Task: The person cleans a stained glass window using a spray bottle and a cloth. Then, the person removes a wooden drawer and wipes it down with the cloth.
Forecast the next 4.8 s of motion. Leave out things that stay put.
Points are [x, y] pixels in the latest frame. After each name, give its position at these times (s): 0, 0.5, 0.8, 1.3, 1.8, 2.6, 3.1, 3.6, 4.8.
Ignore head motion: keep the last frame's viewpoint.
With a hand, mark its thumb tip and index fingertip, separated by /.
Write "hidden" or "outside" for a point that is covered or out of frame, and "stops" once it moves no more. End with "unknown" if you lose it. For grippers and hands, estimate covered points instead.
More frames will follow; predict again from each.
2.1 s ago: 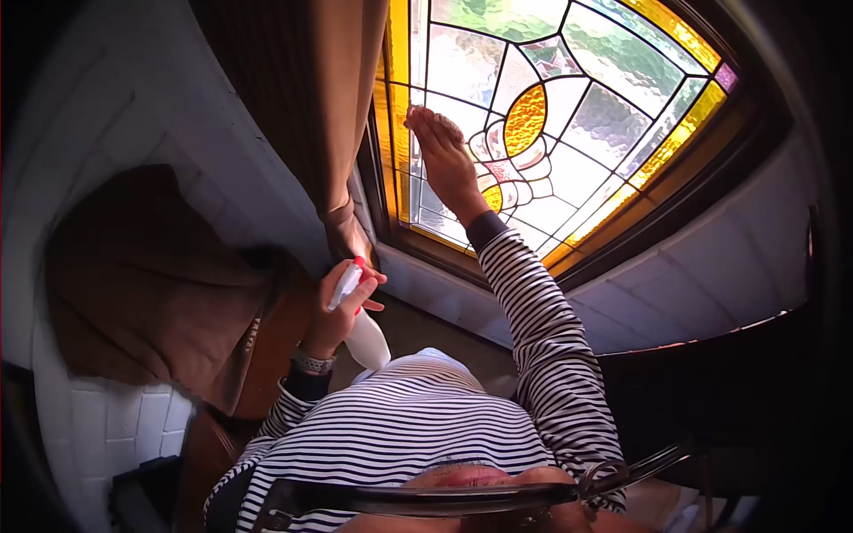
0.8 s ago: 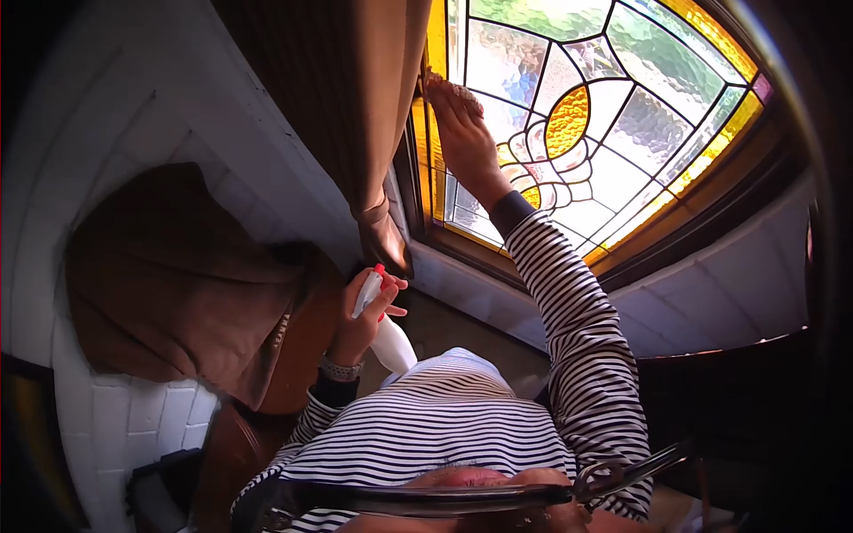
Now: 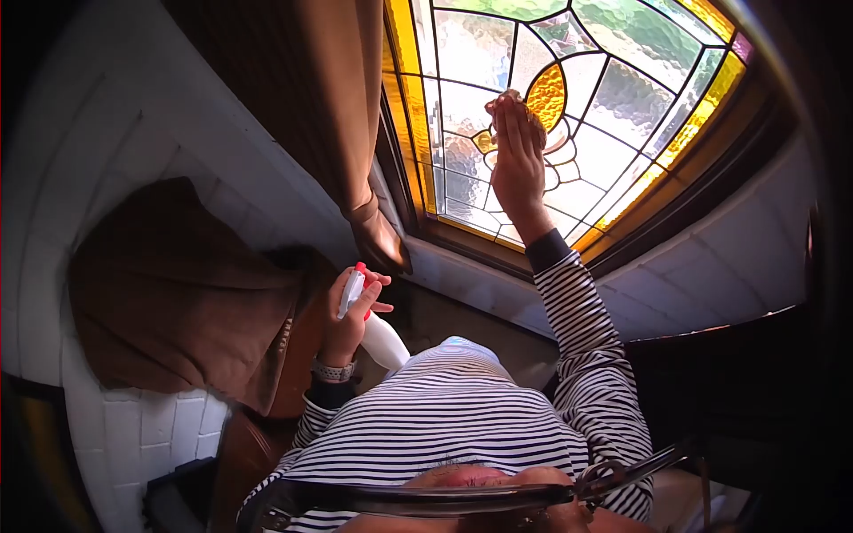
white spray bottle with red nozzle: [372, 324] [395, 311] [454, 262] [501, 231] [493, 244] [406, 316] [406, 319] [416, 314] [416, 314]
small crumpled cloth: [516, 119] [537, 129] [599, 162] [614, 189] [610, 188] [534, 163] [534, 166] [538, 160] [545, 168]
left hand: [377, 280]/[379, 277] [408, 266]/[410, 263] [481, 218]/[483, 199] [530, 189]/[525, 191] [521, 209]/[514, 207] [414, 274]/[415, 273] [413, 279]/[415, 279] [425, 274]/[427, 271] [426, 274]/[427, 271]
right hand: [509, 144]/[501, 103] [532, 154]/[530, 114] [584, 182]/[597, 148] [599, 211]/[612, 177] [594, 209]/[608, 176] [531, 186]/[515, 155] [522, 186]/[515, 152] [518, 177]/[522, 145] [516, 187]/[531, 152]

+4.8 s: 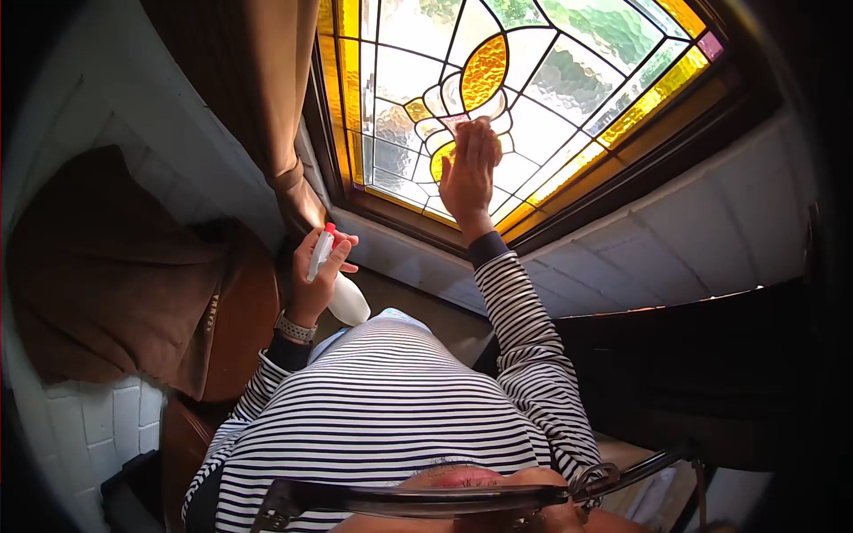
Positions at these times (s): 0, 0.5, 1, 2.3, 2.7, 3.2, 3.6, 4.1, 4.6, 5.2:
white spray bottle with red nozzle: [337, 282] [338, 283] [333, 288] [331, 290] [340, 292] [343, 295] [348, 298] [350, 300] [340, 300] [336, 293]
small crumpled cloth: [478, 139] [482, 137] [482, 145] [469, 151] [492, 136] [516, 122] [573, 148] [592, 154] [567, 170] [548, 147]
left hand: [347, 240]/[349, 238] [349, 243]/[350, 240] [344, 246]/[345, 244] [339, 249]/[341, 246] [351, 252]/[352, 249] [356, 255]/[355, 251] [360, 255]/[360, 252] [366, 261]/[366, 256] [353, 259]/[353, 255] [349, 253]/[349, 249]
right hand: [447, 157]/[465, 122] [450, 155]/[474, 120] [447, 160]/[472, 127] [442, 172]/[456, 135] [459, 158]/[475, 121] [477, 141]/[509, 102] [525, 152]/[574, 133] [547, 151]/[599, 143] [526, 166]/[574, 155] [506, 150]/[545, 128]

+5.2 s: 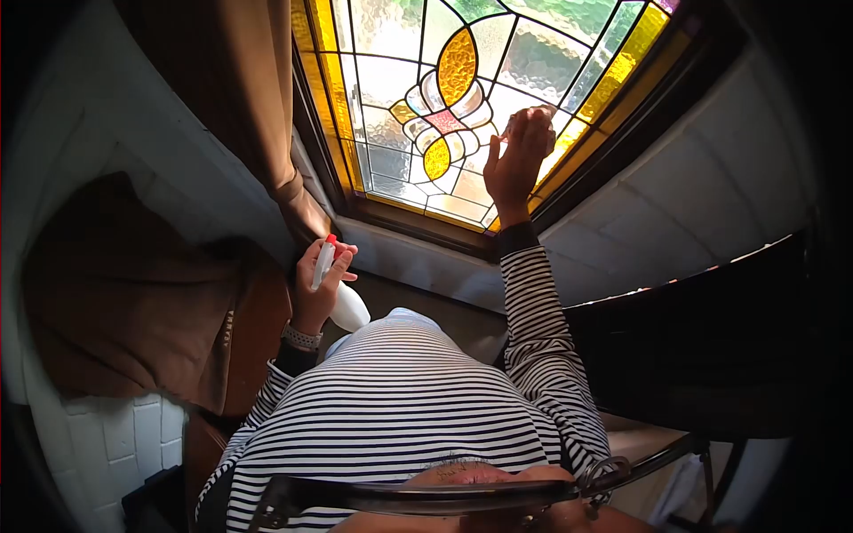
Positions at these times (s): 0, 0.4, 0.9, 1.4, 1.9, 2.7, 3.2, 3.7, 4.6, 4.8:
white spray bottle with red nozzle: [339, 290] [337, 292] [332, 290] [301, 330] [311, 306] [313, 302] [296, 309] [293, 302] [318, 300] [324, 299]
small crumpled cloth: [530, 129] [481, 142] [490, 149] [472, 144] [511, 131] [417, 132] [362, 132] [366, 71] [458, 141] [477, 157]
left hand: [348, 251]/[348, 248] [344, 250]/[345, 248] [338, 252]/[338, 248] [280, 304]/[276, 302] [296, 277]/[294, 273] [305, 269]/[305, 264] [284, 279]/[285, 274] [282, 270]/[281, 266] [310, 266]/[309, 260] [318, 264]/[317, 258]
right hand: [490, 138]/[524, 111] [448, 160]/[472, 128] [460, 163]/[484, 135] [446, 155]/[459, 123] [478, 144]/[500, 115] [394, 159]/[395, 121] [355, 158]/[346, 123] [345, 102]/[341, 70] [438, 160]/[439, 127] [458, 173]/[463, 141]

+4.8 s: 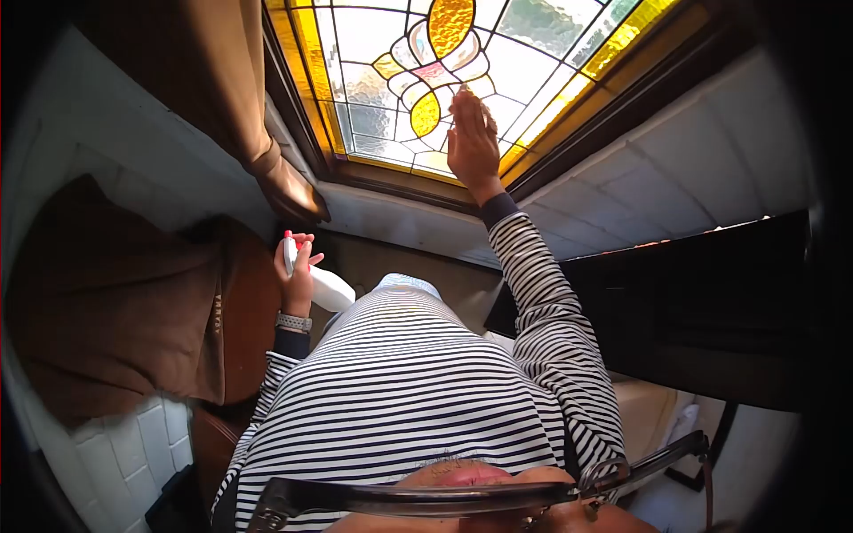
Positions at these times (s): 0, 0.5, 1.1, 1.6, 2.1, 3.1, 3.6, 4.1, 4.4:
small crumpled cloth: [475, 113] [510, 127] [550, 91] [509, 123] [491, 139] [487, 135] [431, 121] [368, 108] [380, 126]
left hand: [305, 241]/[304, 234] [313, 243]/[311, 236] [320, 244]/[321, 239] [320, 247]/[320, 240] [321, 257]/[324, 253] [324, 254]/[324, 248] [319, 253]/[318, 244] stops
right hand: [453, 132]/[459, 96] [474, 137]/[506, 109] [510, 96]/[546, 70] [491, 127]/[508, 102] [474, 127]/[504, 112] [462, 136]/[492, 116] [410, 139]/[425, 105] [356, 127]/[344, 96] [377, 146]/[360, 118]

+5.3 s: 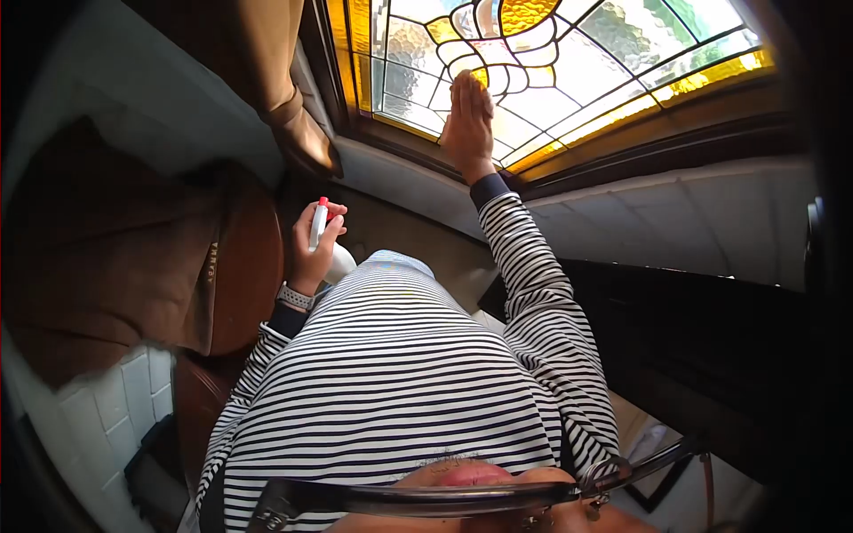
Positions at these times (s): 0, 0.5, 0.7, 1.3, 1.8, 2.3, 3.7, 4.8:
white spray bottle with red nozzle: [331, 248] [338, 252] [341, 254] [338, 252] [322, 246] [312, 236] [353, 245] [352, 257]
small crumpled cloth: [475, 96] [505, 114] [547, 137] [537, 152] [461, 120] [397, 83] [516, 132] [497, 146]
left hand: [339, 215]/[340, 207] [344, 217]/[346, 211] [348, 218]/[349, 211] [350, 219]/[351, 210] [330, 214]/[329, 206] [318, 204]/[316, 196] [362, 210]/[363, 205] [358, 221]/[356, 213]
right hand: [452, 115]/[460, 81] [484, 126]/[497, 95] [513, 139]/[545, 121] [504, 149]/[543, 136] [442, 136]/[453, 106] [369, 121]/[379, 75] [500, 150]/[507, 118] [499, 145]/[509, 144]

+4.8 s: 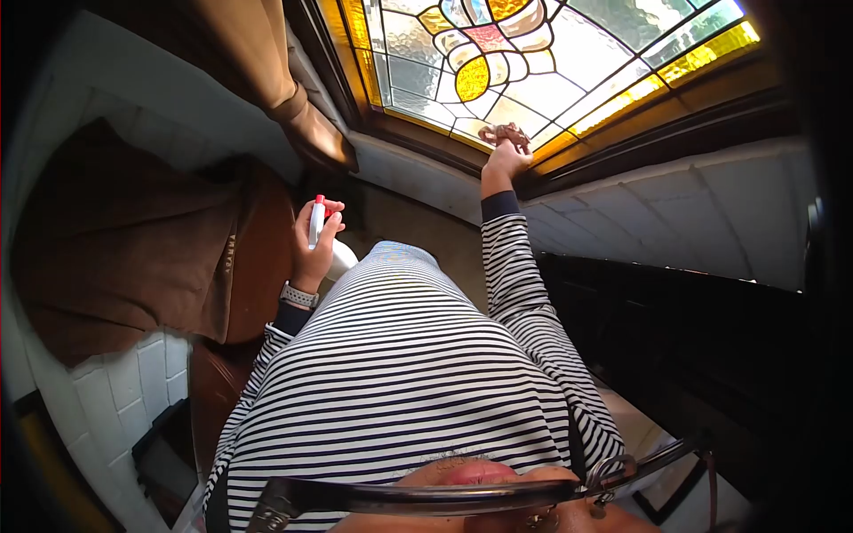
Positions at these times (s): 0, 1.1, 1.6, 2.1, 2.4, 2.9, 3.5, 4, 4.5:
white spray bottle with red nozzle: [331, 247] [309, 222] [324, 207] [312, 219] [310, 226] [303, 232] [312, 232] [329, 222] [342, 220]
small crumpled cloth: [507, 137] [454, 122] [452, 124] [438, 117] [392, 96] [396, 87] [454, 137] [457, 142] [519, 162]
left hand: [337, 212]/[337, 204] [319, 191]/[321, 184] [334, 177]/[336, 170] [318, 188]/[317, 180] [313, 194]/[312, 187] [303, 202]/[303, 196] [314, 199]/[315, 193] [336, 189]/[339, 185] [352, 189]/[355, 183]
right hand: [509, 136]/[521, 135] [460, 115]/[462, 118] [456, 123]/[458, 123] [433, 127]/[423, 116] [395, 119]/[381, 102] [394, 110]/[375, 86] [454, 155]/[441, 131] [454, 162]/[447, 133] [496, 176]/[516, 150]

